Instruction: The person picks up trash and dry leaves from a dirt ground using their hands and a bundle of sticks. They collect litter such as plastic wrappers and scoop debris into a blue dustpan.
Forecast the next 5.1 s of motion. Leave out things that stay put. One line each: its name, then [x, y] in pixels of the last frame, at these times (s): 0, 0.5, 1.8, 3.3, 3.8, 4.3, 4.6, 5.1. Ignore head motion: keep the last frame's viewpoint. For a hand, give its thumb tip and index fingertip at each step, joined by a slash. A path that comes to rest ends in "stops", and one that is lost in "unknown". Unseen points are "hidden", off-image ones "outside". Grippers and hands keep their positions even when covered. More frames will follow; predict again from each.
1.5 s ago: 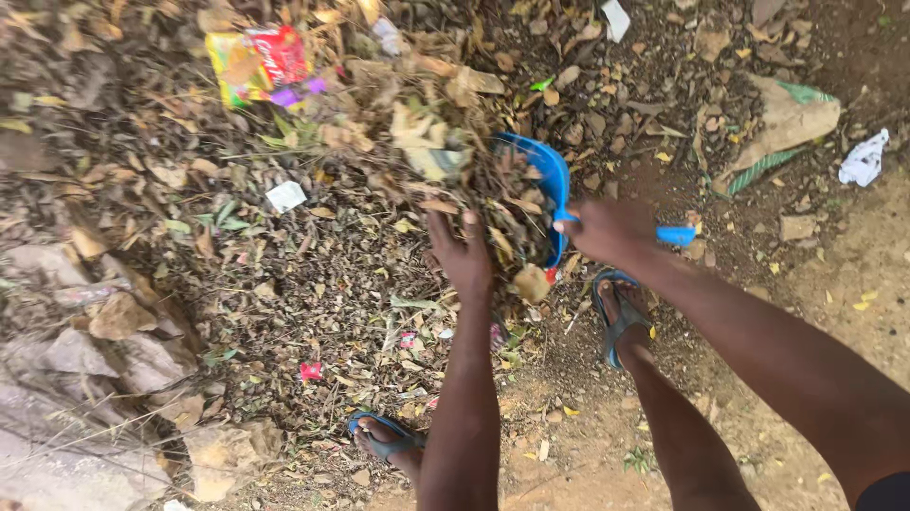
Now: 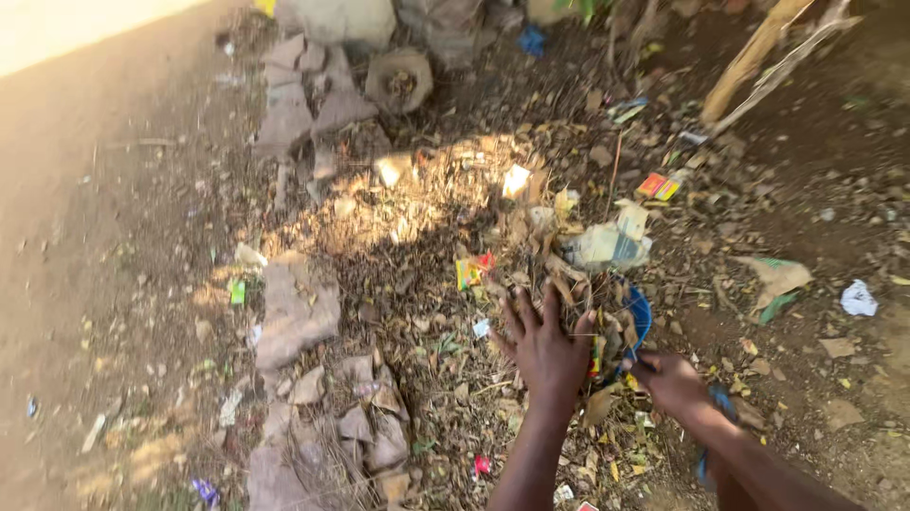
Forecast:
blue dustpan: [628, 329] [621, 330] [637, 284] [510, 318] [436, 363] [336, 368] [273, 357] [234, 311]
bunch of dry leaves and litter: [569, 291] [585, 291] [597, 259] [450, 304] [368, 352] [245, 374] [174, 359] [131, 298]
left hand: [592, 314]/[548, 281] [605, 334]/[557, 278] [565, 260]/[537, 237] [422, 306]/[399, 288] [334, 358]/[319, 341] [207, 378]/[195, 364] [133, 366]/[125, 357] [83, 299]/[84, 287]
right hand: [627, 361]/[632, 356] [615, 369]/[615, 370] [629, 329]/[621, 325] [503, 365]/[506, 378] [430, 407]/[435, 419] [333, 411]/[341, 419] [274, 401]/[279, 410] [224, 349]/[232, 352]

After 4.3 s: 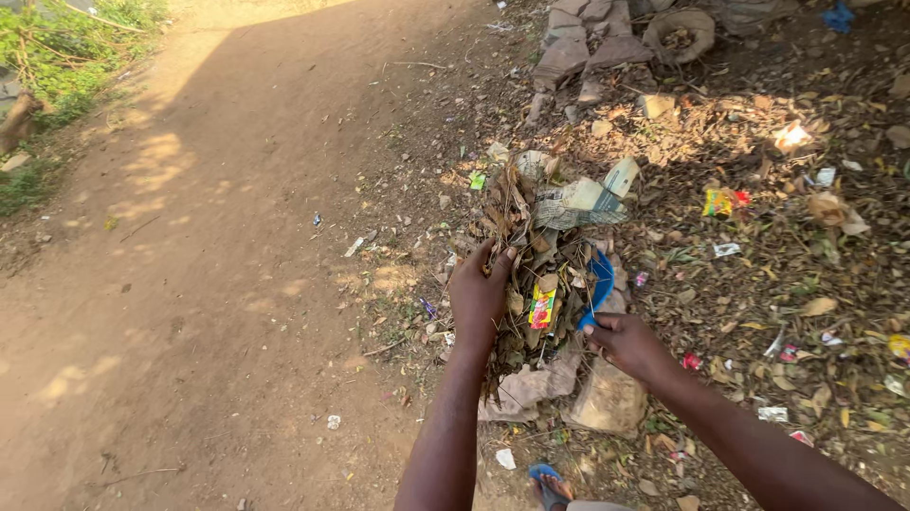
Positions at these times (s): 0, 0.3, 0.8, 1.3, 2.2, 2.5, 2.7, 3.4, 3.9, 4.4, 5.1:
blue dustpan: [594, 287] [522, 260] [494, 205] [500, 187] [506, 54] [517, 48] [519, 44] [522, 24] [499, 4] [495, 11] [491, 15]
bunch of dry leaves and litter: [540, 260] [466, 230] [438, 163] [454, 141] [464, 4] outside outside outside outside outside outside
left hand: [510, 252]/[489, 239] [436, 226]/[420, 218] [404, 153]/[396, 146] [427, 126]/[419, 122] outside outside outside outside outside outside outside
right hand: [584, 329]/[587, 340] [517, 303]/[518, 313] [480, 239]/[482, 246] [479, 217]/[481, 233] [487, 83]/[488, 94] [498, 75]/[499, 87] [499, 69]/[500, 79] [505, 52]/[507, 63] [486, 30]/[489, 41] [485, 35]/[485, 44] [482, 42]/[482, 49]

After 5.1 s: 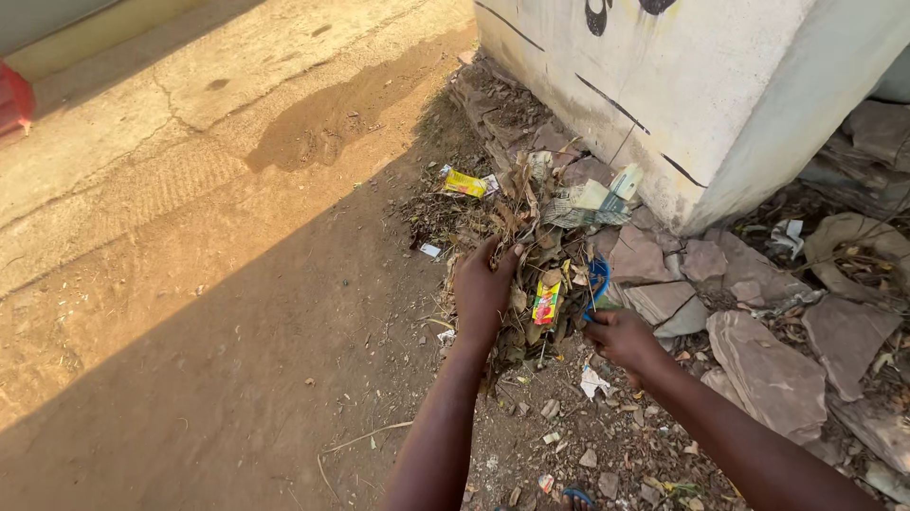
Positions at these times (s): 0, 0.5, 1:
blue dustpan: [594, 282] [560, 269] [557, 277]
bunch of dry leaves and litter: [543, 255] [506, 246] [508, 257]
left hand: [517, 247]/[494, 235] [481, 240]/[464, 229] [486, 255]/[468, 246]
right hand: [582, 327]/[582, 338] [552, 307]/[549, 312] [551, 316]/[552, 323]

